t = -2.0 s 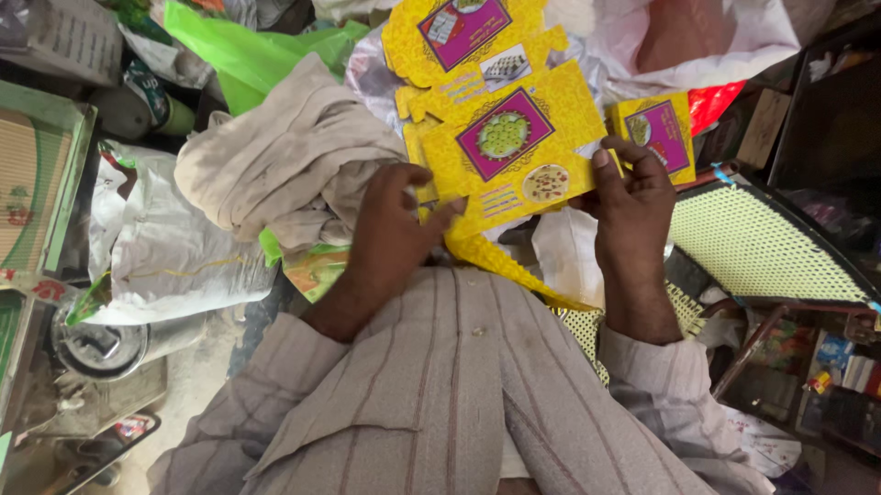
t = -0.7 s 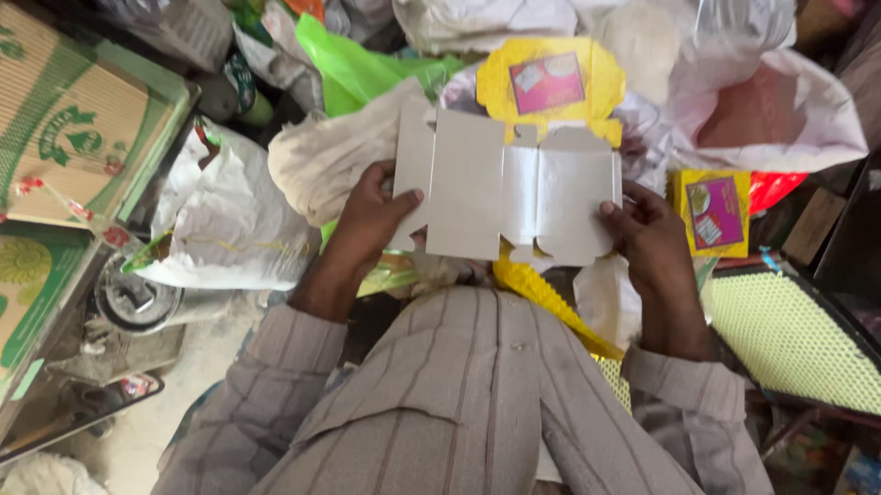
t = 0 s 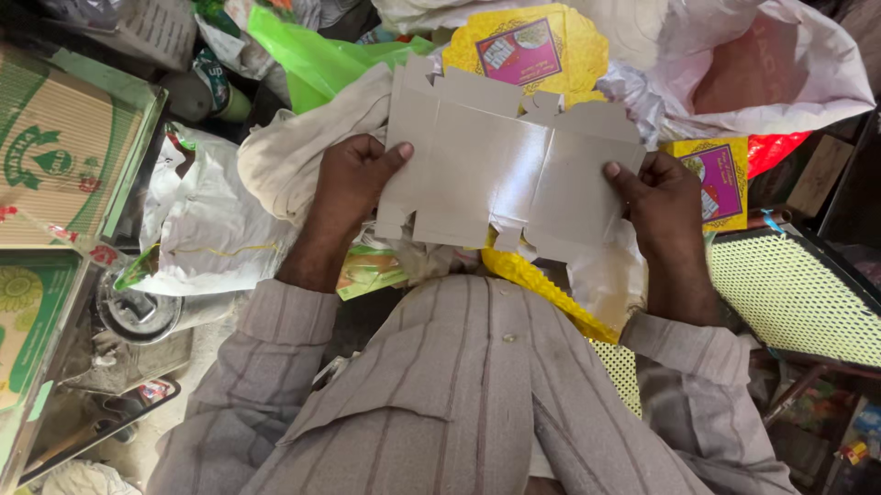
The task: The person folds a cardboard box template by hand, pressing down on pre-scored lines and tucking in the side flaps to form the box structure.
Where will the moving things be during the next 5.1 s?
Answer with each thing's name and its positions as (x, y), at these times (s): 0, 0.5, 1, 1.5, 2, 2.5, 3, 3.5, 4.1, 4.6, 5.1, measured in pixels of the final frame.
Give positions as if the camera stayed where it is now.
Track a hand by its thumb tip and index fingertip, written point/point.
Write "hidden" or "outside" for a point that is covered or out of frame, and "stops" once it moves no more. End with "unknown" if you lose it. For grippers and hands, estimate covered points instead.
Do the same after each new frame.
yellow box template with grey inside: (509, 168) (565, 165) (553, 182) (550, 178) (519, 195) (516, 218) (516, 219) (515, 224) (535, 241) (536, 237) (534, 234)
flat yellow box template with grey inside: hidden (453, 169) (514, 143) stops
left hand: (408, 152)/(387, 172) (414, 155)/(401, 168) (425, 164)/(412, 154) (442, 118)/(430, 108) (478, 151)/(485, 124) (454, 162)/(456, 124) (457, 164)/(475, 136) (457, 166)/(474, 146) (470, 184)/(493, 173) (468, 181)/(491, 163) (476, 117)/(478, 162)
right hand: (610, 164)/(621, 173) (686, 146)/(689, 134) (673, 161)/(659, 161) (695, 167)/(676, 149) (582, 151)/(616, 75) (530, 169)/(532, 136) (523, 176)/(529, 132) (511, 178)/(509, 159) (534, 195)/(534, 185) (523, 202)/(531, 192) (524, 196)/(539, 186)

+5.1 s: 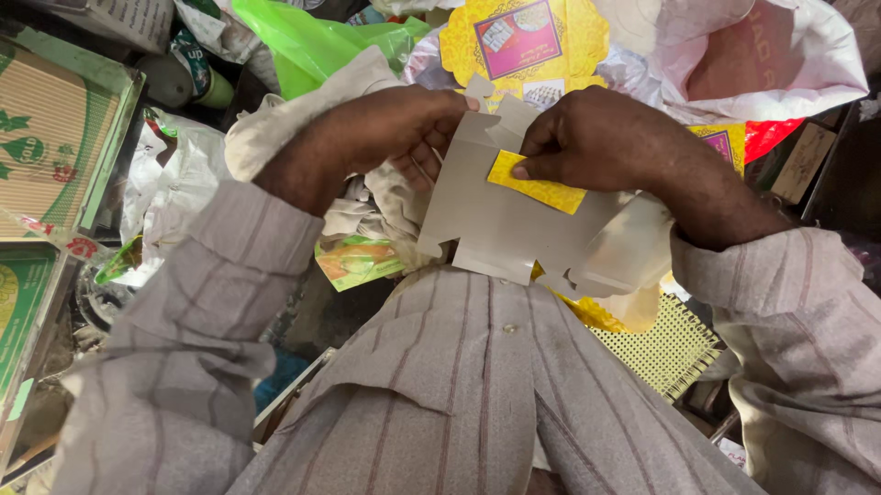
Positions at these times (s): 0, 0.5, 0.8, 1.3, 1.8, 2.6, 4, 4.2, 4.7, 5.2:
yellow box template with grey inside: (530, 217) (536, 224) (538, 222) (535, 217) (534, 219) (522, 220) (540, 228) (542, 229) (541, 233) (550, 236)
left hand: (469, 98)/(471, 147) (487, 179)/(464, 179) (488, 166)/(470, 166) (483, 162)/(472, 158) (511, 177)/(497, 163) (530, 179)/(523, 175) (587, 201)/(570, 201) (604, 200)/(551, 200) (591, 212)/(573, 204) (610, 210)/(594, 203)
right hand: (519, 179)/(533, 169) (521, 183)/(531, 168) (521, 175)/(535, 171) (552, 185)/(563, 172) (554, 184)/(555, 161) (576, 187)/(580, 173) (621, 209)/(607, 191) (627, 218)/(603, 198) (627, 218)/(621, 217) (618, 214)/(620, 211)

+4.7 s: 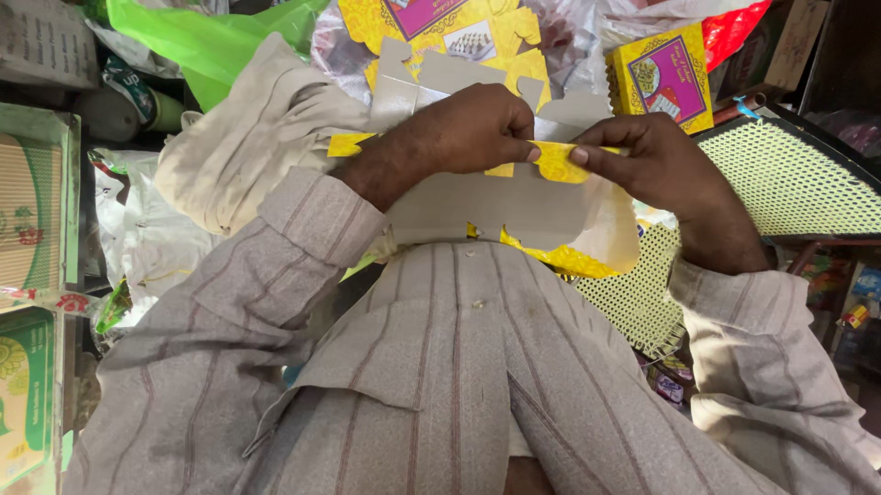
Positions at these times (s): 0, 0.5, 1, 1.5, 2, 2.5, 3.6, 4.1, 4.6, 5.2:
yellow box template with grey inside: (489, 193) (496, 195) (498, 190) (500, 193) (503, 91) (504, 54) (529, 72) (551, 99) (480, 124) (471, 157)
left hand: (534, 159)/(516, 153) (552, 153)/(535, 148) (543, 138)/(526, 136) (551, 131)/(531, 131) outside/(445, 30) outside (484, 39)/(484, 47) (467, 7)/outside (481, 20)/(483, 14) (449, 45)/(481, 33)
right hand: (575, 156)/(571, 155) (563, 155)/(566, 150) (586, 134)/(588, 133) (574, 131)/(576, 125) (679, 70)/(615, 80) (674, 14)/outside (655, 25)/(590, 31) (593, 63)/(601, 27) (538, 60)/(556, 7) (516, 88)/(539, 35)

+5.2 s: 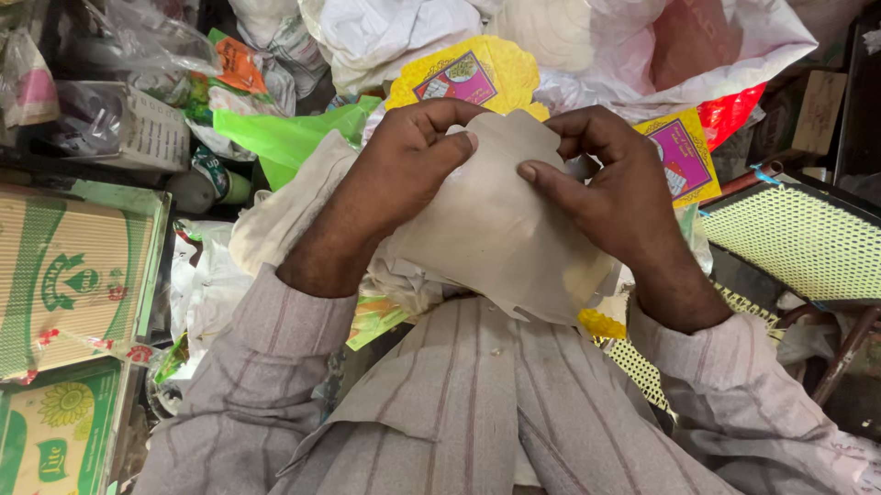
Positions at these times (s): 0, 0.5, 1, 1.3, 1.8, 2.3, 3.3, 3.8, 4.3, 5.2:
yellow box template with grey inside: (493, 223) (480, 240) (495, 247) (511, 255) (511, 250) (514, 245) (509, 243) (514, 258) (512, 265) (531, 273)
left hand: (474, 141)/(499, 132) (487, 152)/(491, 157) (472, 205)/(492, 167) (489, 207)/(496, 183) (496, 209)/(486, 201) (478, 200)/(465, 195) (472, 199)/(464, 187) (520, 184)/(490, 220) (519, 249)/(496, 244) (532, 263)/(512, 245)
right hand: (528, 170)/(546, 132) (517, 191)/(532, 183) (518, 212)/(523, 179) (519, 229)/(524, 211) (508, 226)/(522, 214) (529, 221)/(537, 204) (552, 218)/(553, 193) (548, 235)/(550, 214) (546, 242)/(551, 236) (565, 247)/(566, 237)

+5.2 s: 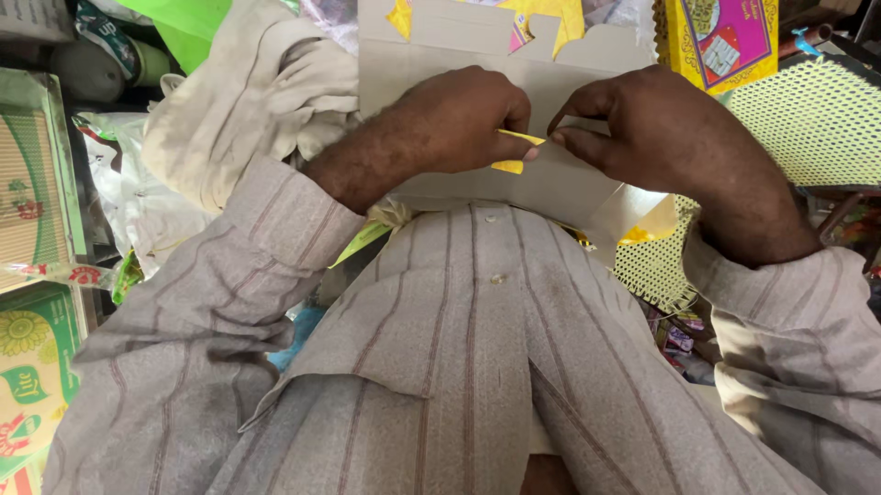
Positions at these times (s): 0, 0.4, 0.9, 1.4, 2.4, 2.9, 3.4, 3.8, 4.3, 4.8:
yellow box template with grey inside: (523, 176) (525, 167) (532, 162) (530, 162) (536, 179) (542, 184) (535, 147) (549, 113) (561, 68) (571, 68)
left hand: (525, 164)/(500, 141) (534, 139)/(508, 134) (527, 127)/(512, 124) (568, 75)/(532, 114) (554, 155)/(543, 140) (578, 146)/(566, 141) (572, 103)/(555, 97) (588, 46)/(570, 44) outside outside
right hand: (566, 141)/(567, 128) (571, 136)/(571, 111) (619, 131)/(616, 103) (602, 140)/(605, 114) (611, 167)/(612, 154) (601, 155)/(608, 143) (647, 113)/(678, 27) (637, 76)/(634, 67) (807, 26)/(695, 30) (746, 44)/(696, 22)

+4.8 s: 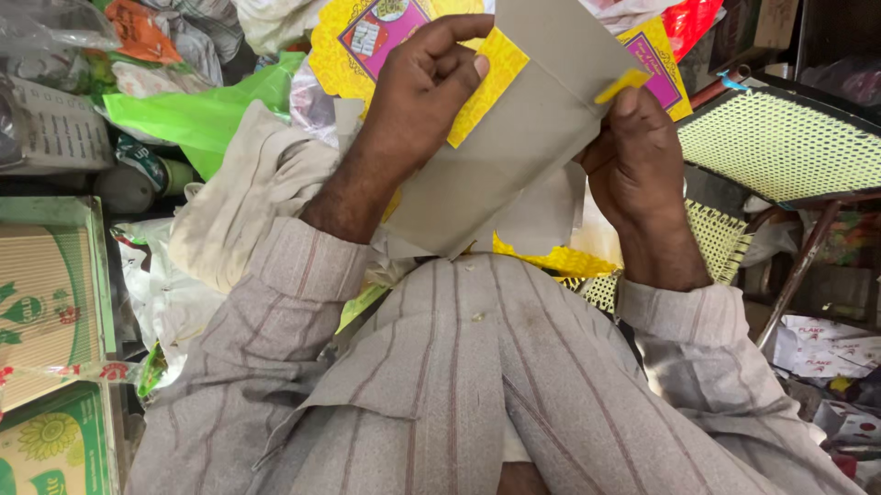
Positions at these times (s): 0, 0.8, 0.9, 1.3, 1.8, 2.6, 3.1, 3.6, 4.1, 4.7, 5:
yellow box template with grey inside: (507, 135) (491, 132) (494, 135) (488, 133) (481, 130) (493, 82) (492, 114) (479, 128) (473, 141) (470, 121) (447, 106)
left hand: (479, 67)/(485, 28) outside/(492, 18) (465, 13)/(510, 37) (490, 23)/(498, 25) (487, 18)/(454, 56) outside outside (407, 16)/outside (398, 42)/(426, 2) (405, 54)/outside (383, 2)/outside
right hand: (636, 102)/(597, 88) (606, 80)/(589, 118) (606, 76)/(588, 119) (594, 86)/(575, 121) (590, 81)/(573, 118) outside outside (568, 1)/outside (582, 20)/outside (532, 27)/outside (517, 32)/outside

